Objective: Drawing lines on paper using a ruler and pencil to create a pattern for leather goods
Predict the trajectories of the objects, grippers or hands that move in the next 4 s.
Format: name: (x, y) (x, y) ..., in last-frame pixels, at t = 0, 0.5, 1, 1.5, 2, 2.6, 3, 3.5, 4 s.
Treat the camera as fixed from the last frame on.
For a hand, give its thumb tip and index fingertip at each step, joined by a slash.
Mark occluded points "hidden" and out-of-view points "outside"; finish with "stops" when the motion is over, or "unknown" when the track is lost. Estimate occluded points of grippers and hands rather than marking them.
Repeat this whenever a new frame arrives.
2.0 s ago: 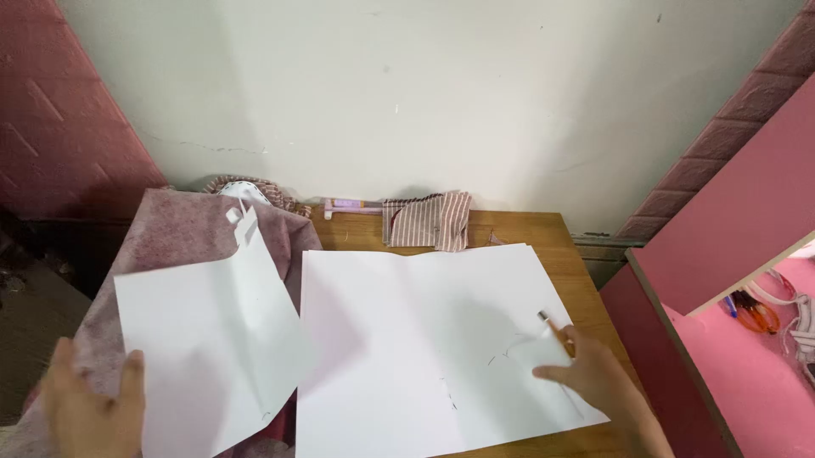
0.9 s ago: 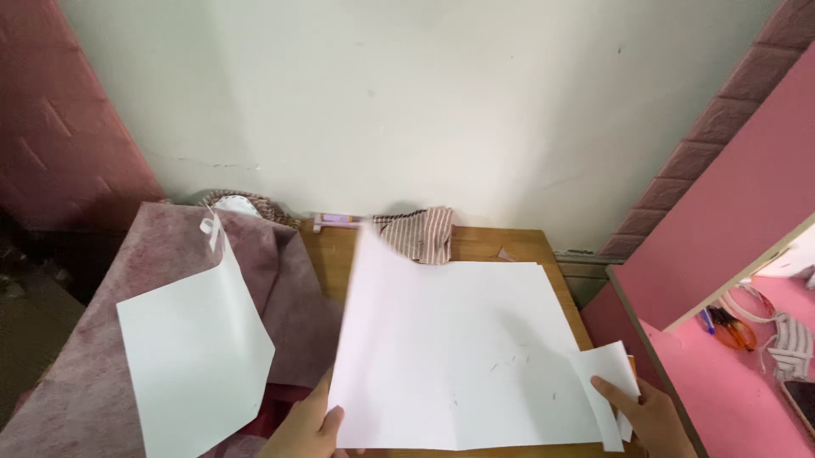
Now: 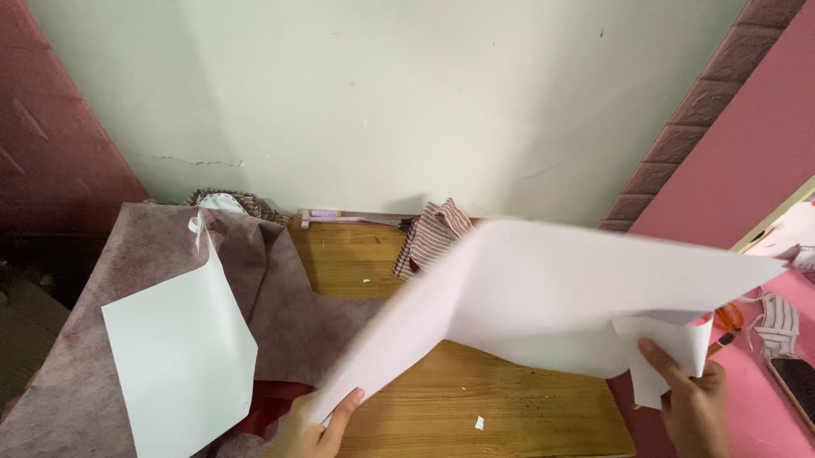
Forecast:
large white folded paper: (497, 293) (412, 258) (235, 190) (421, 261) (506, 288) (504, 281) (489, 277) (486, 269) (486, 269)
white paper sheet with ragged cut edge: (181, 354) (181, 354) (181, 354) (181, 354) (181, 354) (181, 354) (181, 354) (174, 344) (343, 345)
small U-shaped paper cutout: (662, 346) (698, 325) (632, 320) (608, 326) (589, 309) (627, 276) (562, 252) (337, 231) (312, 231)
orange pencil: (713, 349) (755, 334) (677, 323) (645, 313) (612, 328) (606, 290) (602, 267) (391, 254) (434, 305)
left hand: (355, 398)/(346, 376) (287, 348)/(289, 343) (129, 292)/(134, 282) (264, 308)/(275, 300) (510, 333)/(514, 310) (510, 368)/(501, 324) (486, 370)/(495, 354) (269, 381)/(202, 337) (382, 385)/(381, 371)
right hand: (648, 348)/(649, 355) (673, 328)/(668, 328) (626, 324)/(613, 329) (605, 326)/(591, 323) (578, 321)/(592, 335) (616, 279)/(630, 304) (556, 262)/(560, 269) (351, 233)/(366, 245) (396, 293)/(418, 316)

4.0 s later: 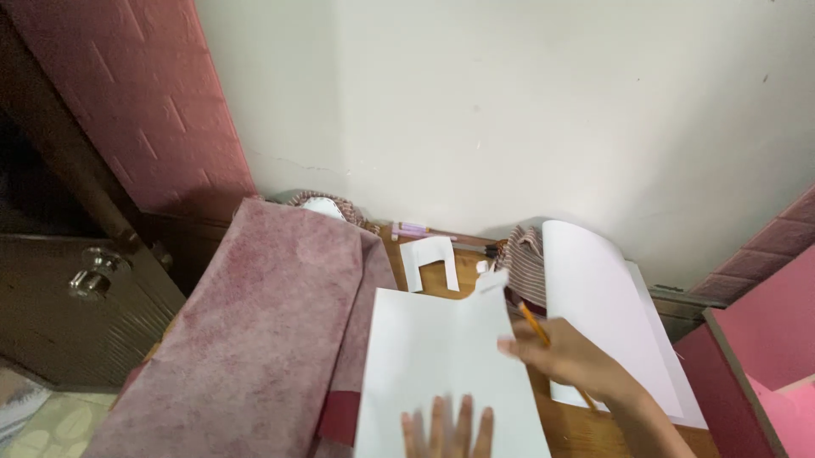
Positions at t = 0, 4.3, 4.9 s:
white paper sheet with ragged cut edge: (446, 375) (486, 393) (512, 408)
orange pencil: (554, 352) (657, 336) (701, 391)
translucent purple ruler: (443, 234) (610, 282) (662, 327)
left hand: (480, 424)/(485, 410) outside/(475, 441) outside
right hand: (514, 333)/(530, 359) (621, 336)/(622, 317) (653, 383)/(655, 364)

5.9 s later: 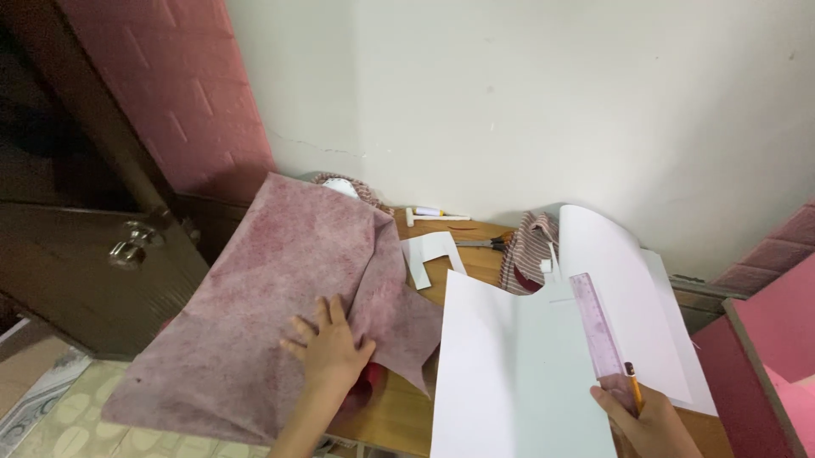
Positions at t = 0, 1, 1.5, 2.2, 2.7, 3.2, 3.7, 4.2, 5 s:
white paper sheet with ragged cut edge: (520, 375) (485, 381) (495, 354) (494, 350) (497, 350) (499, 346) (496, 344) (502, 346) (501, 348)
orange pencil: (638, 397) (599, 384) (661, 365) (548, 398) (531, 391) (519, 381) (567, 389) (529, 389) (562, 397)
translucent purple ruler: (604, 350) (572, 347) (645, 340) (524, 374) (505, 387) (508, 361) (494, 374) (484, 374) (441, 337)
mauve and red leather sheet: (280, 312) (276, 293) stops
left hand: (374, 342)/(332, 296) (456, 446)/(455, 393) (475, 421)/(468, 363) (458, 405)/(434, 356) (455, 432)/(472, 372) (496, 430)/(487, 395) (539, 448)/(500, 380) outside/(492, 375) (392, 351)/(372, 352)
right hand: (597, 395)/(595, 396) (563, 384)/(562, 377) (628, 374)/(618, 329) (510, 386)/(538, 394) (496, 385)/(529, 407) (510, 385)/(517, 368) (531, 365)/(513, 377) (500, 397)/(511, 405) (547, 346)/(539, 363)

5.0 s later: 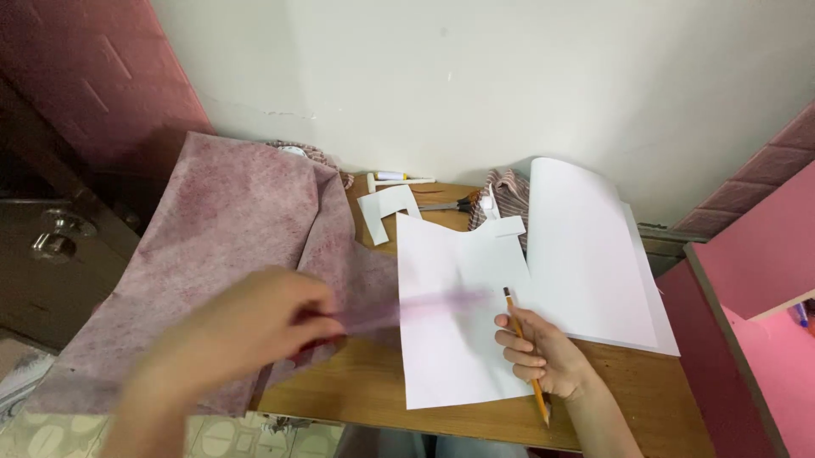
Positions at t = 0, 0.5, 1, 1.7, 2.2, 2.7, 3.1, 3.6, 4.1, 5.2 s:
orange pencil: (527, 356) (502, 366) (531, 366) (524, 356) stops
translucent purple ruler: (395, 312) (452, 315) (477, 336) (466, 331) (468, 329) (467, 330) (468, 329) (468, 330) (447, 333) (464, 323)
left hand: (343, 331)/(320, 334) (435, 354)/(436, 350) (462, 385)/(448, 331) (494, 420)/(478, 355) (486, 414)/(477, 359) (486, 421)/(474, 358) (491, 422)/(475, 357) (485, 425)/(474, 358) (472, 415)/(457, 361) (475, 401)/(466, 350)
right hand: (512, 307)/(504, 325) (492, 328)/(469, 322) (500, 367)/(506, 327) (495, 367)/(501, 325) (493, 364)/(500, 323) (493, 363)/(501, 322) (497, 358)/(503, 324) (485, 371)/(503, 325) (478, 372)/(502, 327) (499, 362)/(505, 329)

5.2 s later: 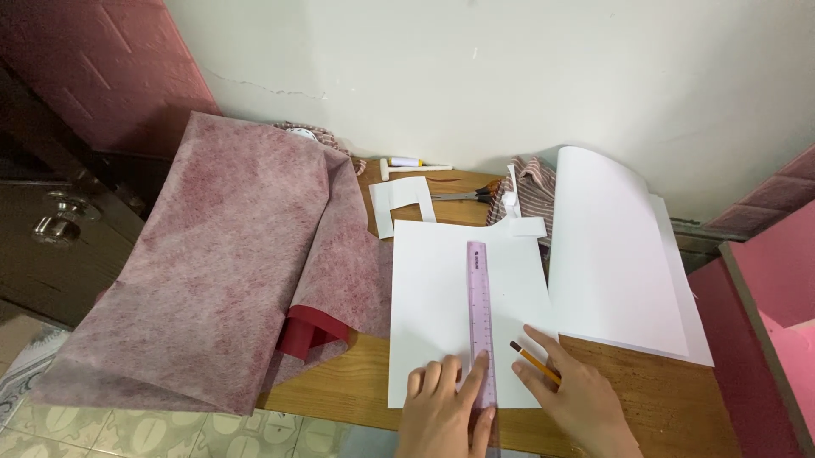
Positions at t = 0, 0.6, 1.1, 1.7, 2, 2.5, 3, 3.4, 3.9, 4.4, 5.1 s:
orange pencil: (545, 369) (546, 369) (547, 370) (546, 370) (546, 368) (556, 357) (584, 364) (596, 368) (588, 344) (547, 284) (532, 274)
right hand: (519, 369)/(525, 332) (523, 368)/(525, 331) (523, 368)/(525, 332) (522, 368)/(524, 331) (520, 369)/(523, 332) (535, 348)/(529, 330) (616, 333)/(535, 336) (630, 344)/(559, 337) (603, 316)/(544, 308) (496, 258)/(506, 289) (495, 258)/(509, 288)

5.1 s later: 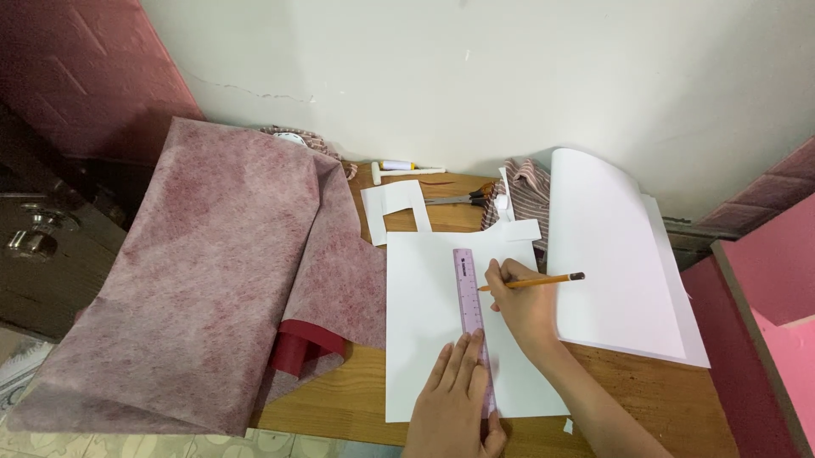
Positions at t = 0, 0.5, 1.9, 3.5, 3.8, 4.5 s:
orange pencil: (531, 282) (533, 311) (529, 299) hidden (588, 418) (523, 404)
left hand: (494, 418)/(484, 367) (498, 423)/(486, 370) (496, 419)/(487, 377) (413, 432)/(415, 404) outside/(421, 410) (441, 421)/(439, 382)
right hand: (493, 266)/(508, 296) (493, 293)/(512, 326) (495, 296)/(506, 326) unknown

